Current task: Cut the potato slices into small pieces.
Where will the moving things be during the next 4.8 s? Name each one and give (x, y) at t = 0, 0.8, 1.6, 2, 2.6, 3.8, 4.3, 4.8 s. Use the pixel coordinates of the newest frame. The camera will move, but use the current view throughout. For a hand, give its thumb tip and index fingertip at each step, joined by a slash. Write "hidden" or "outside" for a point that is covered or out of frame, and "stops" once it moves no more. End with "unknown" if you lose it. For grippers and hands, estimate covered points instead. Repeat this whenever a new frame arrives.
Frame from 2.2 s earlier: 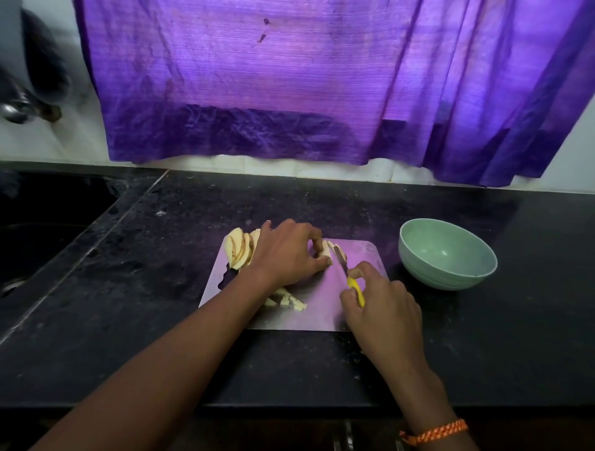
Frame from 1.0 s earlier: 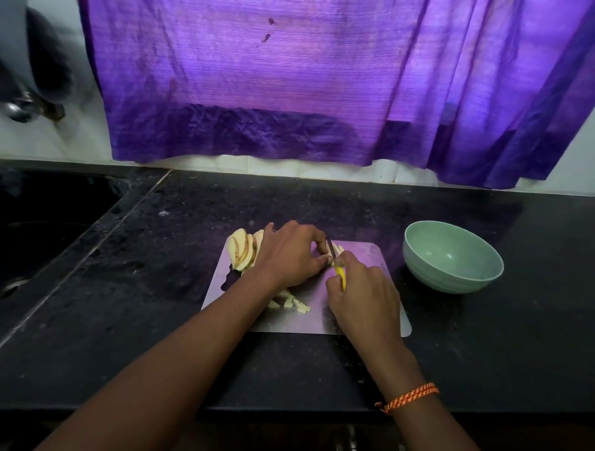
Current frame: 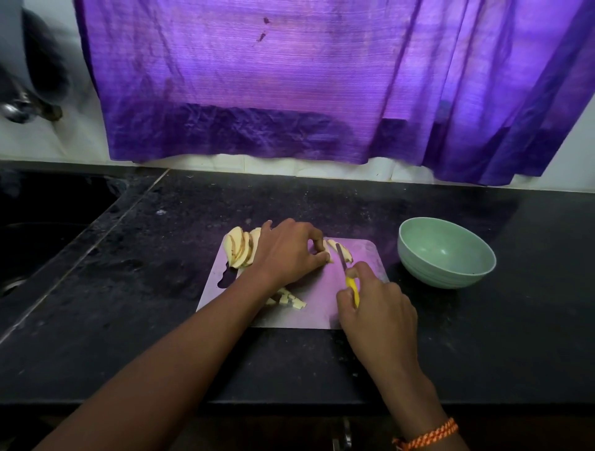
yellow-handled knife: (350, 278) (337, 266) (338, 267) (353, 284) (343, 265) (360, 291) (365, 265) (368, 262)
left hand: (330, 251)/(318, 253) (326, 250)/(317, 255) (325, 248)/(315, 255) (328, 249)/(317, 255) (323, 245)/(317, 246) (326, 246)/(323, 248) (319, 245)/(323, 242) (322, 250)/(343, 239)
right hand: (347, 282)/(352, 259) (335, 264)/(339, 248) (334, 264)/(337, 249) (353, 288)/(354, 269) (345, 270)/(348, 245) (360, 296)/(361, 282) (365, 269)/(365, 257) (369, 269)/(372, 253)

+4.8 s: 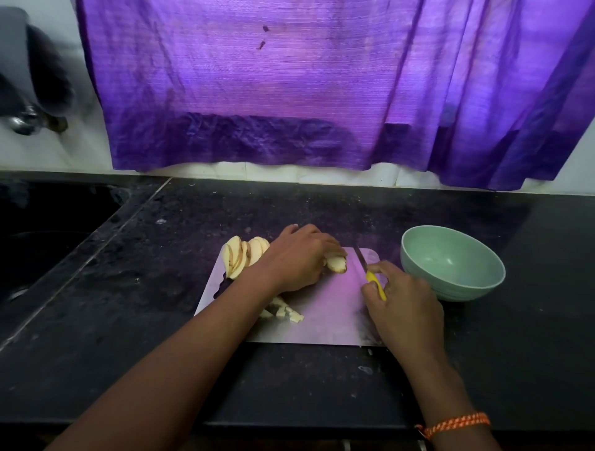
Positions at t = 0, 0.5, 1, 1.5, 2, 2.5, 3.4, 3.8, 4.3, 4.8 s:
yellow-handled knife: (369, 273) (366, 276) (366, 277) (366, 276) (364, 276) (364, 277) (363, 278) (367, 274) (359, 280) (364, 289)
left hand: (323, 260)/(344, 249) (340, 259)/(332, 242) (340, 258)/(336, 244) (342, 259)/(339, 243) (339, 250)/(339, 236) (331, 241)/(333, 242) (327, 258)/(328, 243) (338, 256)/(327, 237) (343, 257)/(337, 244) (341, 254)/(334, 241)
right hand: (370, 281)/(373, 264) (370, 282)/(368, 266) (369, 282)/(367, 268) (368, 283)/(365, 268) (366, 283)/(365, 268) (366, 283)/(365, 269) (365, 284)/(363, 272) (369, 281)/(367, 261) (360, 284)/(358, 269) (364, 298)/(363, 283)

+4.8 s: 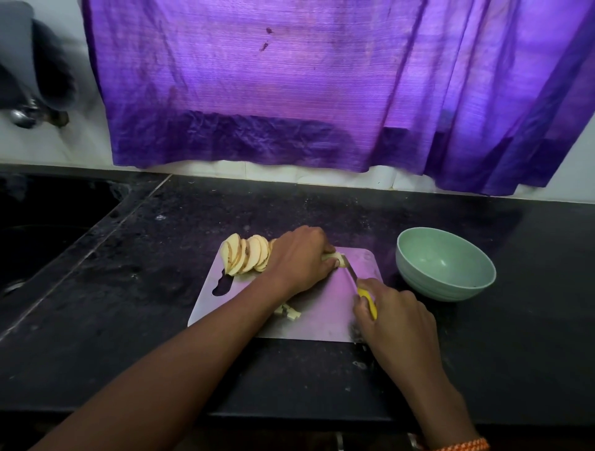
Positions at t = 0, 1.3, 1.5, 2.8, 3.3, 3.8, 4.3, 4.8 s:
yellow-handled knife: (360, 287) (351, 293) (353, 292) (346, 285) (334, 276) (343, 295) (334, 275) (331, 281)
left hand: (338, 253)/(332, 241) (332, 250)/(320, 247) (335, 252)/(327, 242) (329, 251)/(320, 238) (323, 252)/(316, 246) (322, 248)/(314, 244) (320, 249)/(312, 239) (319, 250)/(311, 245)
right hand: (360, 296)/(359, 281) (351, 297)/(349, 280) (353, 298)/(351, 280) (346, 291)/(348, 265) (333, 276)/(332, 260) (342, 298)/(339, 280) (335, 279)/(333, 255) (331, 280)/(328, 262)

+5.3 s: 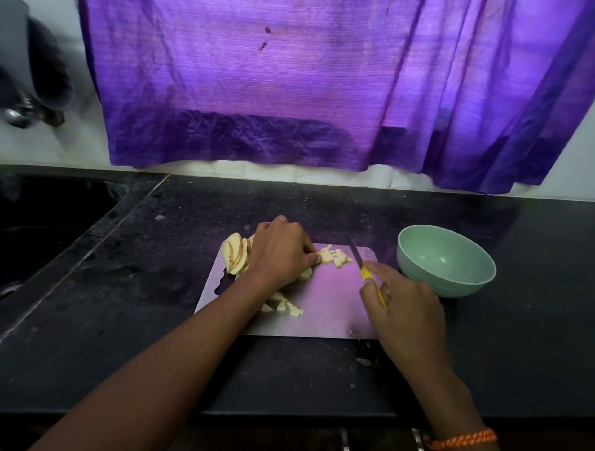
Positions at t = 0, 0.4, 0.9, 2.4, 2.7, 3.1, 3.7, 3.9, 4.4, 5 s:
yellow-handled knife: (363, 270) (366, 266) (364, 268) (359, 275) (358, 283) (354, 289) (335, 281) (343, 267) (357, 253) (344, 270)
potato slice: (332, 257) (334, 257) (339, 258) (334, 273) (332, 282) (328, 283) (297, 301) stops
potato slice: (305, 274) hidden hidden (305, 267) (300, 264) (299, 256) (293, 237) (295, 240) (302, 243) (322, 261)
left hand: (319, 247)/(313, 240) (325, 245)/(324, 235) (334, 255)/(324, 257) (311, 264)/(313, 253) (309, 265)/(310, 247) (293, 240)/(307, 237) (283, 221)/(301, 220) (285, 224)/(302, 222) (293, 227)/(310, 223) (325, 263)/(317, 245)
right hand: (370, 280)/(366, 259) (370, 274)/(375, 262) (374, 281)/(375, 280) (384, 292)/(369, 281) (385, 300)/(367, 288) (382, 303)/(364, 289) (366, 303)/(346, 279) (374, 289)/(355, 268) (384, 275)/(371, 254) (344, 274)/(348, 269)

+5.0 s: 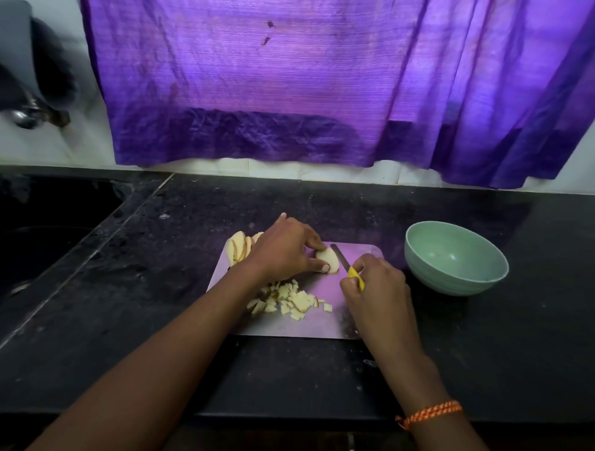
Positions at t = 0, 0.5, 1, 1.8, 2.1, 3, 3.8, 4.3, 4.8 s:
yellow-handled knife: (351, 270) (349, 267) (349, 271) (364, 287) (353, 269) (350, 284) (353, 274) (338, 268) (359, 293)
right hand: (350, 274)/(354, 269) (356, 268)/(356, 252) (352, 270)/(352, 258) (363, 292)/(364, 276) (355, 270)/(356, 252) (350, 285)/(351, 276) (355, 277)/(357, 262) (340, 265)/(340, 257) (360, 295)/(360, 290)

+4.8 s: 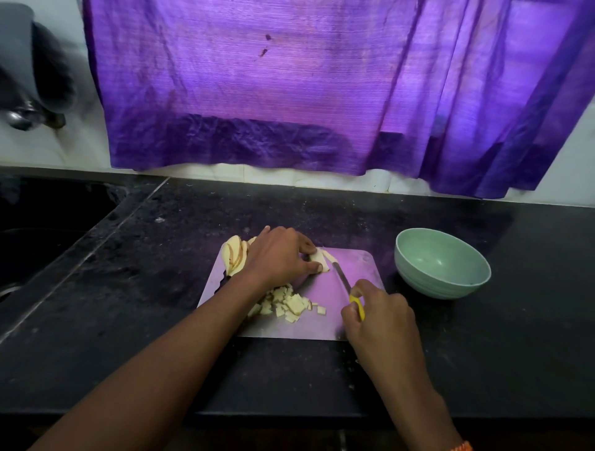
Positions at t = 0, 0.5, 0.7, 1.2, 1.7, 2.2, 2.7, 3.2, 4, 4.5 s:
yellow-handled knife: (351, 296) (335, 273) (332, 273) (334, 280) (354, 302) (332, 271) (330, 278) (354, 301) (326, 273) (352, 299)
right hand: (352, 298)/(352, 293) (339, 273)/(338, 259) (334, 270)/(334, 256) (338, 280)/(336, 266) (354, 302)/(355, 291) (331, 270)/(332, 257) (331, 276)/(330, 260) (352, 302)/(352, 289) (323, 269)/(323, 256) (353, 301)/(353, 291)

